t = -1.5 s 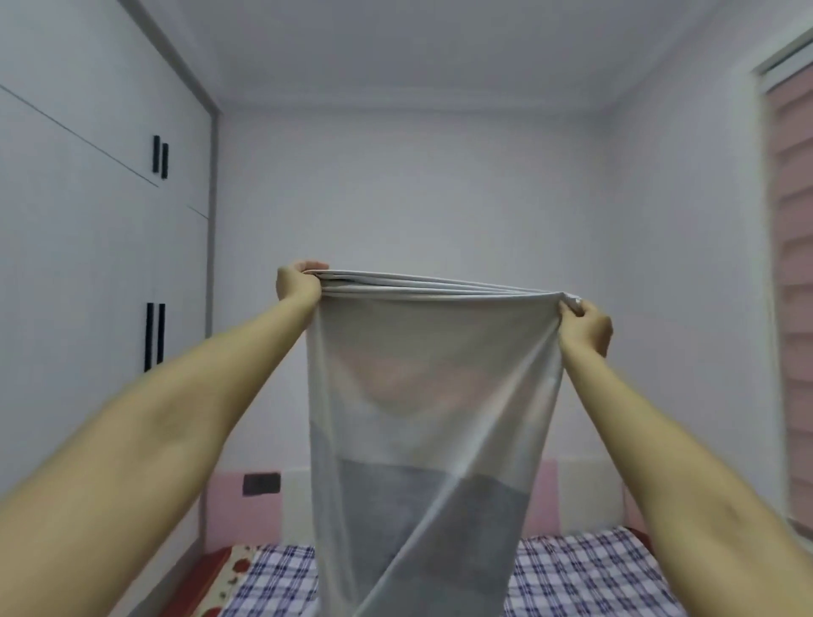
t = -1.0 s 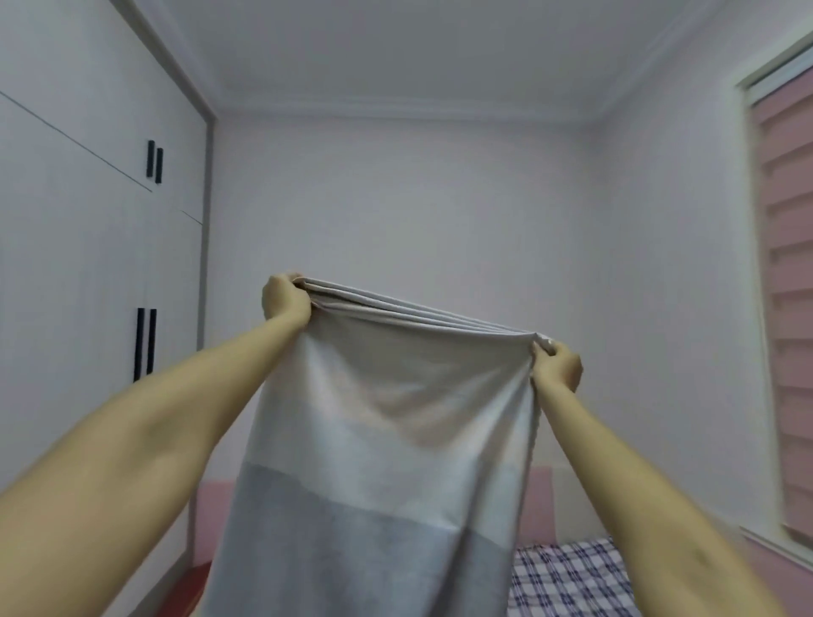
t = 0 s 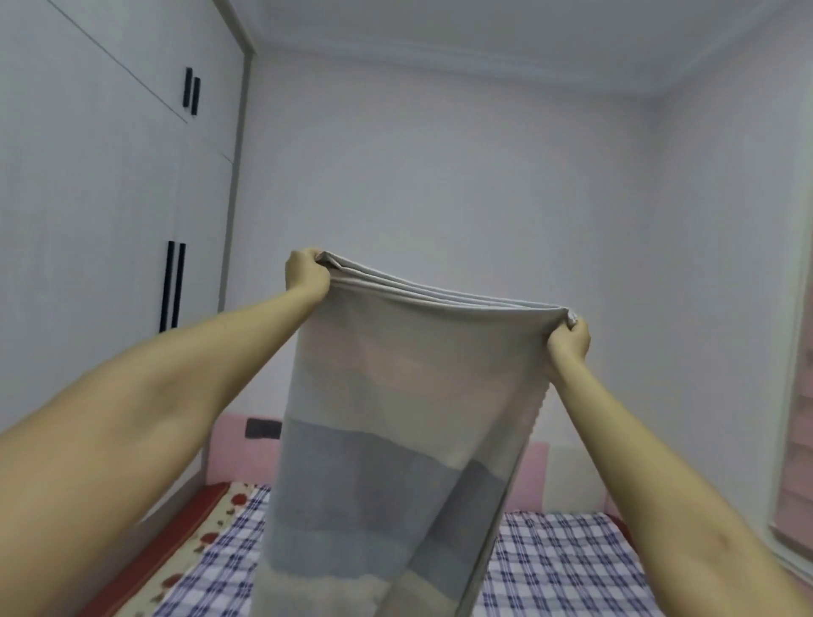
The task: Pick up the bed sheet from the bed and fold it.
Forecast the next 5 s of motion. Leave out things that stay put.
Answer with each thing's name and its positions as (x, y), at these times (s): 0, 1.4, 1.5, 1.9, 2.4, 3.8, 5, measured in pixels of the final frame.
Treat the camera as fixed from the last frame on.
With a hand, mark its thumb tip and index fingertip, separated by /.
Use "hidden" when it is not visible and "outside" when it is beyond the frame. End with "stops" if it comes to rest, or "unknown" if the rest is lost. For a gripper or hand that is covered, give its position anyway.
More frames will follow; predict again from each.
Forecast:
pale blue striped bed sheet: (400, 439) outside outside outside outside outside outside
left hand: (306, 272)/(330, 263) outside outside outside (438, 503)/(440, 513) (347, 490)/(343, 499) (307, 538)/(299, 540)
right hand: (563, 320)/(557, 311) outside outside outside outside outside outside

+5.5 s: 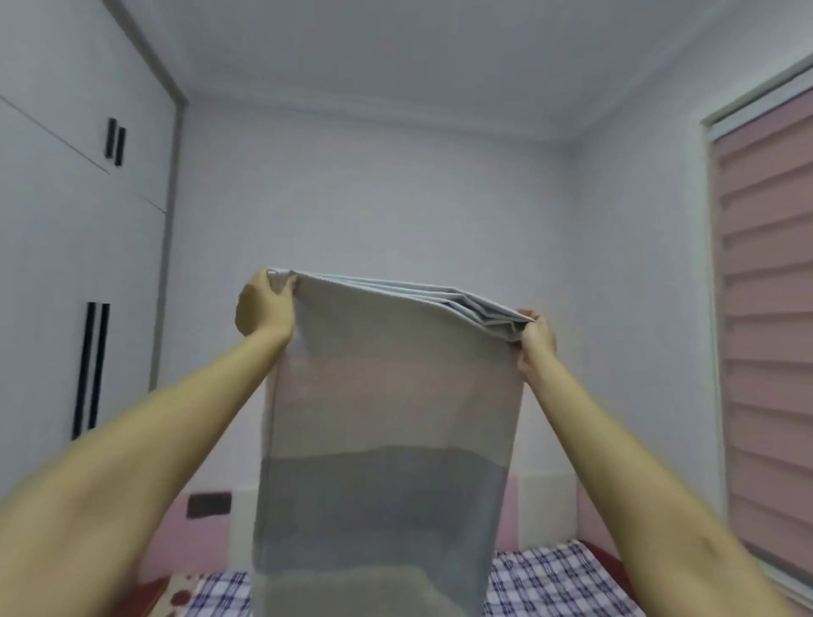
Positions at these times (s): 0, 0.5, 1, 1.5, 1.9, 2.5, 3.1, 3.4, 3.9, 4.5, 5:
pale blue striped bed sheet: (387, 458) (411, 447) (410, 491) (416, 381) (442, 356) outside outside outside outside outside outside
left hand: (289, 273)/(279, 284) (297, 265)/(286, 278) (315, 329)/(313, 336) (341, 292)/(342, 304) (353, 256)/(354, 270) outside outside unknown
right hand: (519, 329)/(514, 313) (554, 308)/(546, 286) (533, 375)/(515, 368) (492, 332)/(485, 326) (516, 281)/(515, 271) outside outside unknown

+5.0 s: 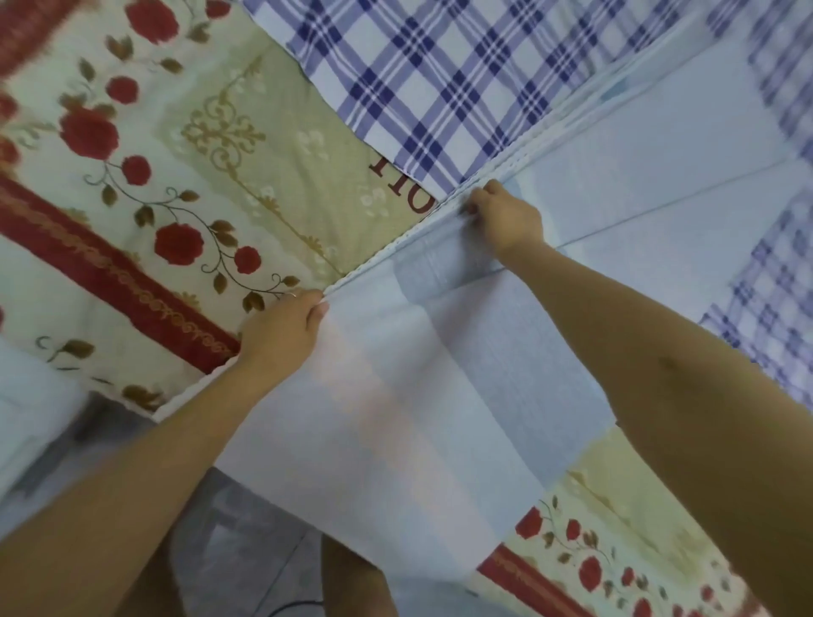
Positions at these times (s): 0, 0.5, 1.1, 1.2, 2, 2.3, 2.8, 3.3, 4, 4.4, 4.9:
pale blue striped bed sheet: (502, 299) (496, 283) (528, 275) (523, 273) (515, 268) (529, 294) (534, 310) (612, 329) (636, 337) (627, 340) (637, 345)
left hand: (319, 297)/(315, 305) (318, 291)/(312, 305) (416, 224)/(400, 233) (413, 223)/(401, 230) (416, 225)/(398, 233) (445, 282)/(434, 259) (537, 375)/(511, 345) (592, 401)/(568, 390) (612, 435)/(593, 417) (583, 456)/(565, 446) (567, 481)/(588, 477)
right hand: (482, 209)/(474, 202) (487, 187)/(473, 186) (559, 148)/(549, 152) (546, 144)/(537, 141) (575, 295)/(582, 275) (574, 299)/(582, 275) (571, 301)/(581, 272) (627, 378)/(614, 346) (648, 387)/(643, 368) (625, 397)/(619, 386) (628, 409)/(635, 405)

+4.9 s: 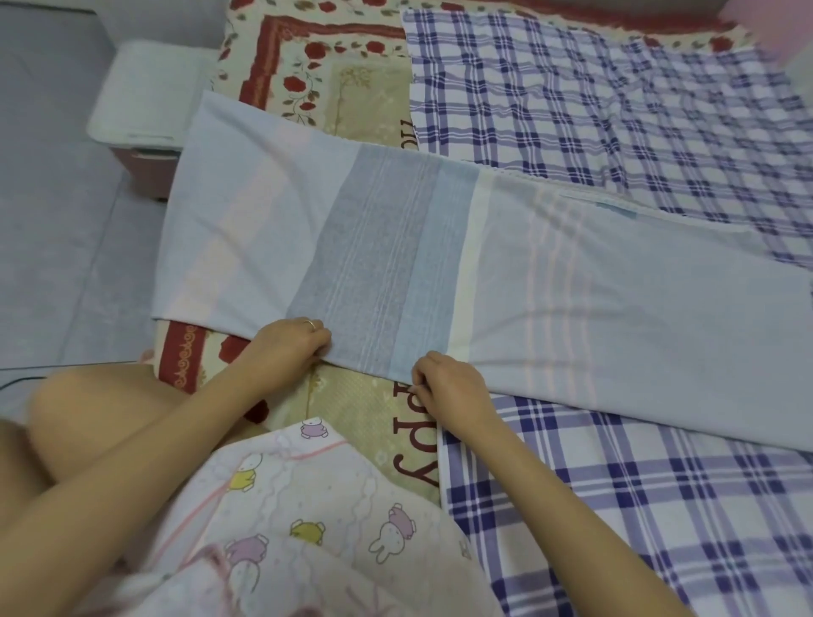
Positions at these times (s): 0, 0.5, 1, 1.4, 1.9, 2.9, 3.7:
pale blue striped bed sheet: (451, 282) (459, 279) (531, 313) (546, 308) (564, 304) (583, 282) (547, 286)
left hand: (295, 368)/(308, 360) (405, 334)/(408, 324) (549, 339)/(566, 285) (573, 269)/(556, 265) (563, 226)/(563, 208) (563, 180)/(555, 187) (625, 333)/(612, 261)
right hand: (413, 382)/(422, 385) (569, 334)/(569, 334) (714, 290)/(733, 263) (703, 263)/(707, 250) (703, 262)/(699, 256) (685, 219)/(694, 211) (762, 292)/(795, 299)

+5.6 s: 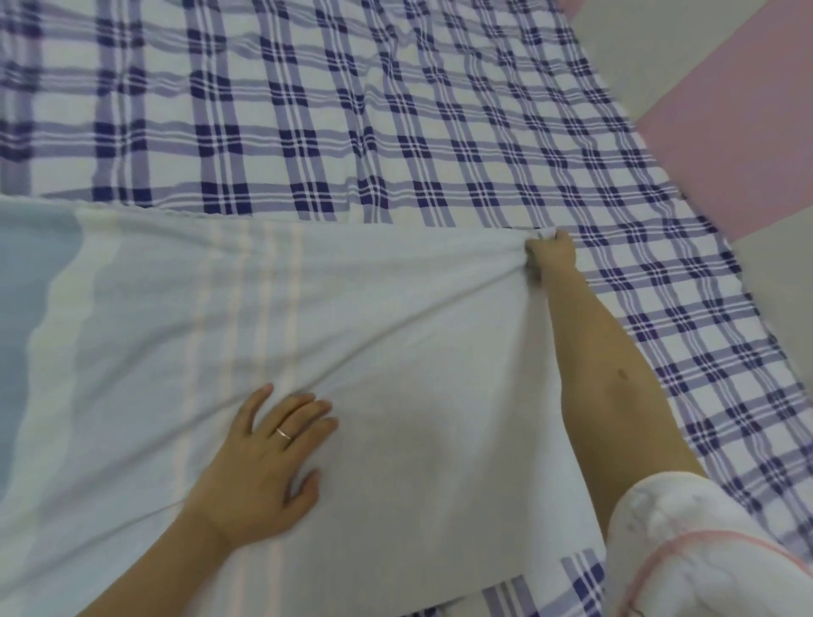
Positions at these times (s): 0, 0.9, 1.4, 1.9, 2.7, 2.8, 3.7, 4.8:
pale blue striped bed sheet: (292, 394) (215, 429) (185, 449) (202, 428) (189, 431) (195, 426) (158, 438) (205, 473)
left hand: (315, 471)/(330, 424) (279, 472)/(281, 420) (169, 248)/(153, 209) (165, 191)/(177, 192) (73, 177)/(52, 193) (84, 168)/(67, 177) outside/(258, 596) outside/(287, 592)
right hand: (527, 236)/(549, 230) (443, 408)/(454, 367) (353, 408)/(371, 367) (353, 404)/(373, 364) (351, 407)/(375, 369) (355, 407)/(380, 370) (558, 481)/(624, 486) (613, 480)/(630, 478)

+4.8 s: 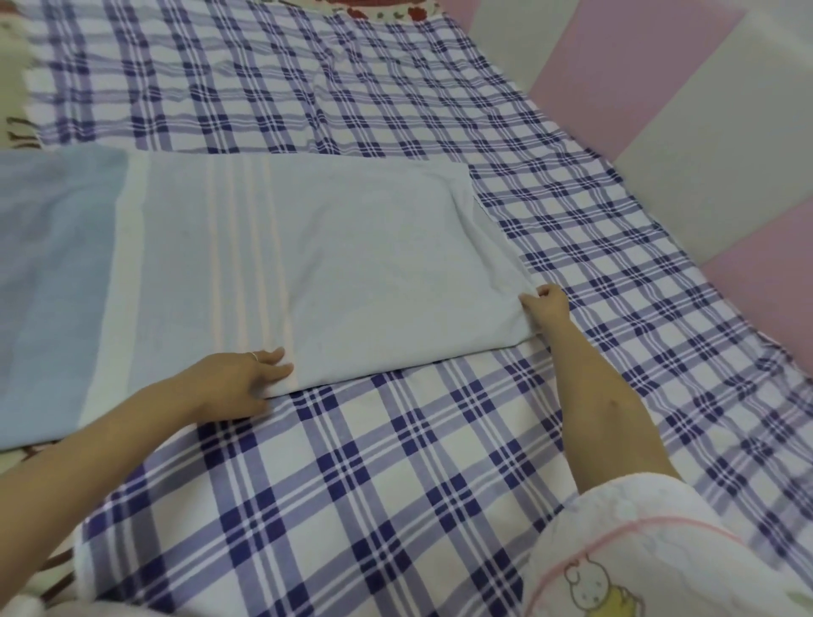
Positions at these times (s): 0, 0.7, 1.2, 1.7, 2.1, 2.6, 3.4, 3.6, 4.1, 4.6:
pale blue striped bed sheet: (235, 286) (96, 301) (2, 297) (8, 300) outside outside outside outside (27, 301) (13, 289)
left hand: (273, 401)/(298, 358) (182, 290)/(182, 315) (66, 329)/(76, 310) outside (43, 350)/(64, 340) outside (91, 351)/(101, 320) (142, 345)/(146, 309) (215, 281)/(203, 299) (150, 284)/(156, 274)
right hand: (522, 297)/(535, 295) (270, 499)/(227, 491) (197, 374)/(221, 305) (248, 349)/(244, 332) (282, 312)/(286, 300) (267, 362)/(262, 332) (219, 328)/(220, 291) (194, 320)/(194, 288) (218, 358)/(208, 329) (220, 363)/(194, 332)

